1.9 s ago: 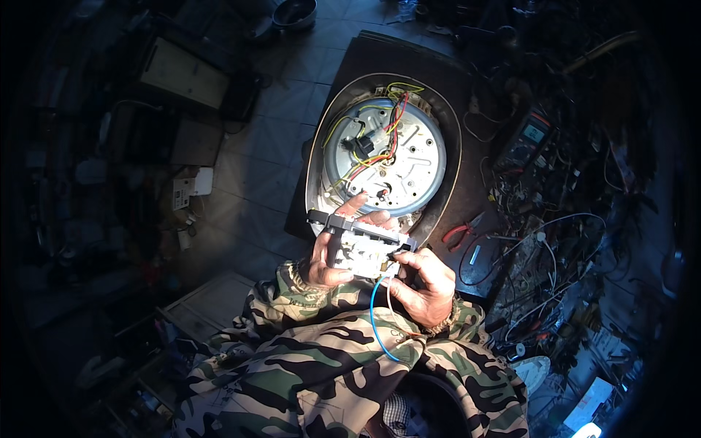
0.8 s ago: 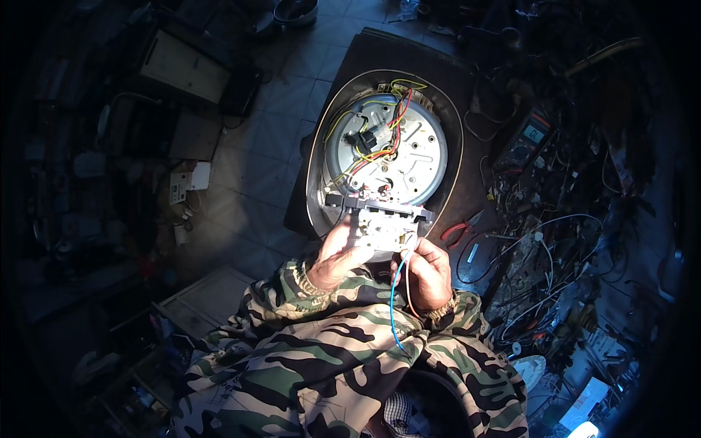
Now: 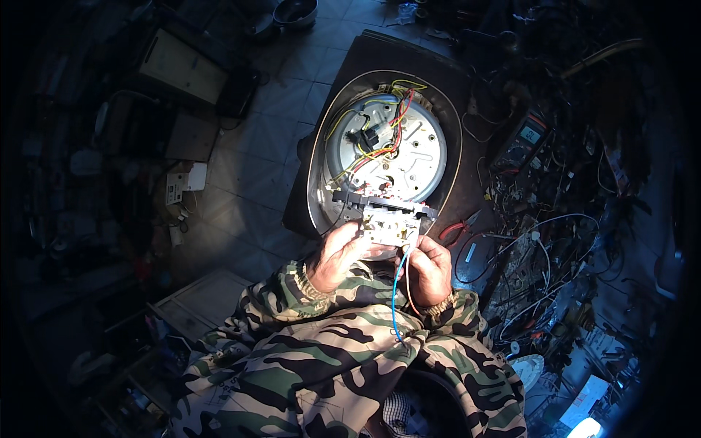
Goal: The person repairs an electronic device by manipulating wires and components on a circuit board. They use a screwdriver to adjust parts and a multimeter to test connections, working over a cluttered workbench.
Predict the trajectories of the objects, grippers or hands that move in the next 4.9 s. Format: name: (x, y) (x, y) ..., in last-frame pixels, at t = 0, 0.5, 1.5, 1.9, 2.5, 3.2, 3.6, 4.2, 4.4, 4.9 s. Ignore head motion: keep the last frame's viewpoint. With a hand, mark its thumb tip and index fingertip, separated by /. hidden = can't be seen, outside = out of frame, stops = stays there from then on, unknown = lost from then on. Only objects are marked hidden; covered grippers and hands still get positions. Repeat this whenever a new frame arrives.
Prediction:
left hand: (368, 238)/(383, 229) (370, 238)/(386, 230) (355, 239)/(375, 230) (357, 238)/(377, 231) (358, 236)/(376, 226) (359, 229)/(376, 222) (357, 227)/(375, 220) (361, 223)/(378, 216) (361, 220)/(380, 212) (371, 220)/(386, 216)
right hand: (411, 251)/(403, 250) (410, 250)/(403, 250) (406, 249)/(398, 249) (407, 250)/(399, 250) (406, 249)/(400, 254) (397, 257)/(392, 255) (393, 263)/(387, 259) (374, 286)/(375, 273) (376, 286)/(378, 273) (440, 284)/(439, 280)

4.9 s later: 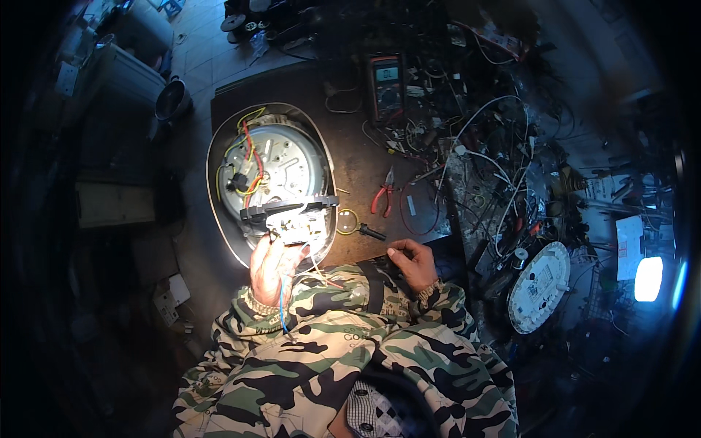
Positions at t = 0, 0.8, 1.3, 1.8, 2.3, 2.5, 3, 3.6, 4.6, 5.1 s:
circuit board assembly with black bracket and wires: (296, 221) (333, 215) (336, 215) (340, 212) (348, 211) (349, 213) (355, 207) (358, 206) (352, 204) (332, 200)
left hand: (276, 239)/(287, 229) (316, 234)/(323, 220) (323, 240)/(328, 221) (328, 235)/(334, 216) (334, 238)/(343, 216) (336, 238)/(345, 218) (346, 243)/(347, 216) (344, 235)/(348, 208) (341, 232)/(347, 212) (325, 227)/(332, 206)
right hand: (389, 252)/(389, 250) (396, 212)/(398, 203) (395, 198)/(395, 189) (402, 217)/(403, 210) (382, 232)/(385, 223) (384, 234)/(386, 225) (385, 224)/(397, 214) (388, 222)/(394, 211) (389, 233)/(385, 221) (398, 210)/(398, 200)

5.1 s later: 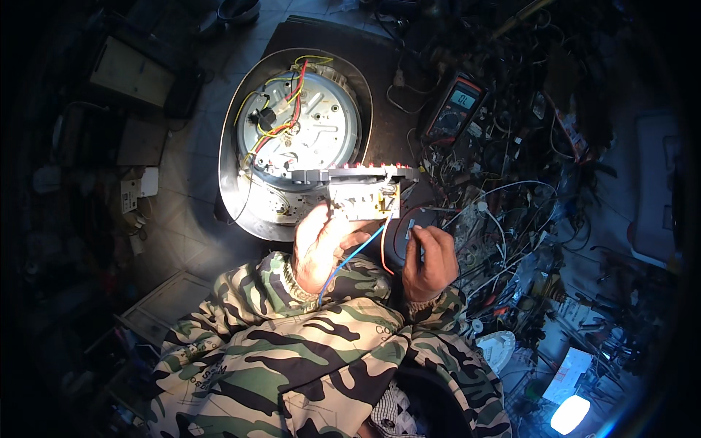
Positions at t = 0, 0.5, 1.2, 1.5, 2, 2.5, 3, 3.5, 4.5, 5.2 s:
circuit board assembly with black bracket and wires: (360, 193) (324, 186) (368, 193) (371, 197) (373, 201) (372, 203) (367, 196) (265, 168) (352, 184) (382, 201)
red-handled screwdriver: (491, 299) (491, 299) (491, 299) (491, 299) (491, 299) (491, 299) (491, 299) (491, 299) (491, 299) (507, 297)
left hand: (340, 217)/(356, 197) (300, 216)/(305, 188) (343, 211)/(357, 196) (351, 215)/(361, 197) (354, 223)/(365, 203) (357, 227)/(367, 206) (353, 219)/(369, 202) (241, 198)/(252, 174) (318, 189)/(339, 179) (350, 213)/(364, 204)
right hand: (412, 234)/(420, 227) (429, 260)/(435, 256) (405, 241)/(409, 233) (403, 235)/(413, 226) (389, 237)/(399, 230) (394, 237)/(403, 224) (392, 240)/(401, 225) (389, 240)/(392, 233) (430, 270)/(436, 269) (504, 284)/(512, 285)

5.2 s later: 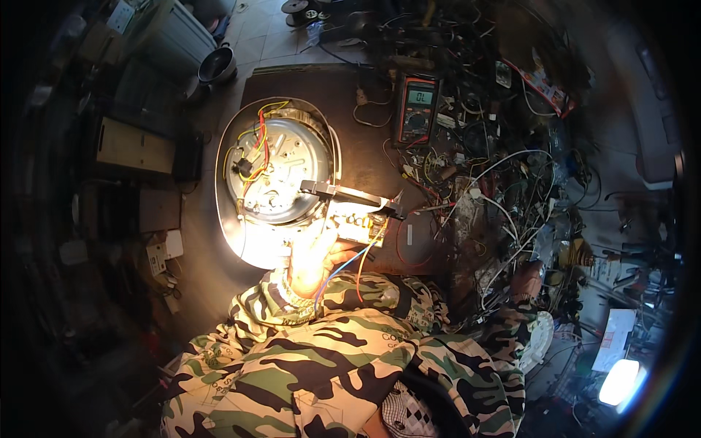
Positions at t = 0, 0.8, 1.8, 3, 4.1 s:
circuit board assembly with black bracket and wires: (355, 214) (342, 204) (347, 204) stops
red-handled screwdriver: (528, 274) (412, 246) (415, 242) (414, 249) (407, 248)
right hand: (523, 262)/(532, 260) (428, 264)/(459, 220) (422, 260)/(455, 219) (420, 267)/(452, 228) (409, 253)/(427, 215)

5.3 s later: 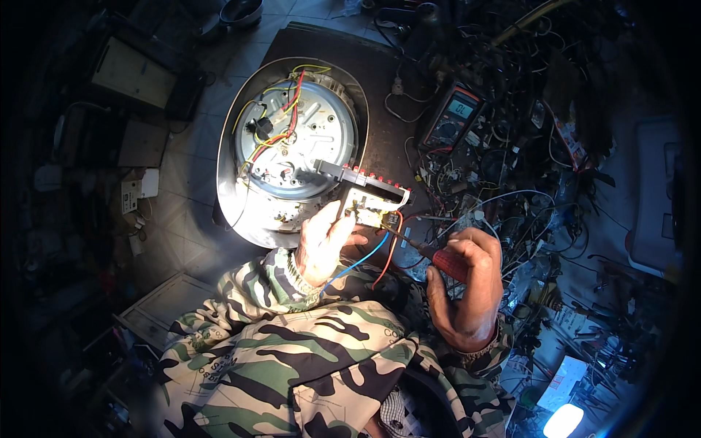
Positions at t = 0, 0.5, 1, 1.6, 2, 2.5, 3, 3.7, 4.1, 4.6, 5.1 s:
circuit board assembly with black bracket and wires: (370, 198) (369, 198) (371, 200) (369, 199) (368, 198) (370, 200) (373, 201) (369, 200) (347, 192) (327, 194) (357, 215)
red-handled screwdriver: (437, 256) (435, 256) (435, 257) (436, 255) (436, 256) (437, 259) (439, 261) (436, 258) (503, 281) (449, 293) (436, 316)
left hand: (348, 216)/(358, 202) (348, 215)/(358, 203) (350, 215)/(360, 206) (350, 215)/(360, 206) (348, 214)/(359, 205) (350, 216)/(361, 207) (352, 217)/(362, 207) (349, 215)/(360, 206) (328, 204)/(340, 193) (309, 206)/(320, 192) (343, 218)/(343, 208)
right hand: (426, 264)/(451, 247) (431, 265)/(450, 251) (428, 258)/(447, 253) (428, 260)/(447, 250) (428, 263)/(450, 252) (427, 262)/(448, 254) (429, 262)/(451, 253) (424, 258)/(447, 255) (489, 277)/(520, 272) (444, 289)/(452, 288) (435, 304)/(433, 308)

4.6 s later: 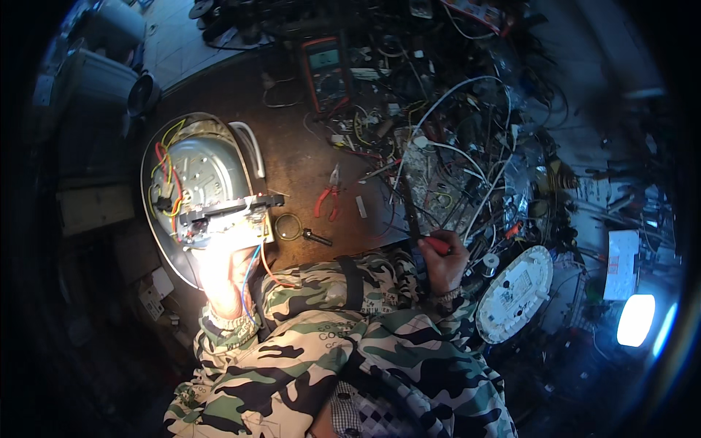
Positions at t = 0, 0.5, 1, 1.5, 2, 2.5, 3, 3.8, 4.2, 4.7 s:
circuit board assembly with black bracket and wires: (232, 224) (274, 224) (270, 234) (256, 238) (261, 234) (258, 230) (260, 228) (285, 214) (286, 220) (297, 221)
red-handled screwdriver: (433, 242) (437, 269) (421, 246) (395, 234) (395, 232) (393, 218) (401, 209) (405, 199) (406, 192) (416, 192)
left hand: (218, 246)/(229, 225) (254, 238)/(261, 225) (253, 248)/(257, 233) (236, 262)/(239, 244) (244, 259)/(242, 238) (236, 252)/(238, 233) (239, 250)/(235, 232) (270, 241)/(277, 222) (270, 246)/(279, 224) (286, 246)/(293, 226)
right hand: (423, 241)/(433, 235) (428, 257)/(431, 262) (413, 239)/(417, 237) (390, 240)/(411, 222) (391, 237)/(410, 221) (388, 227)/(403, 205) (398, 210)/(403, 209) (397, 193)/(405, 197) (396, 189)/(407, 191) (398, 197)/(397, 185)

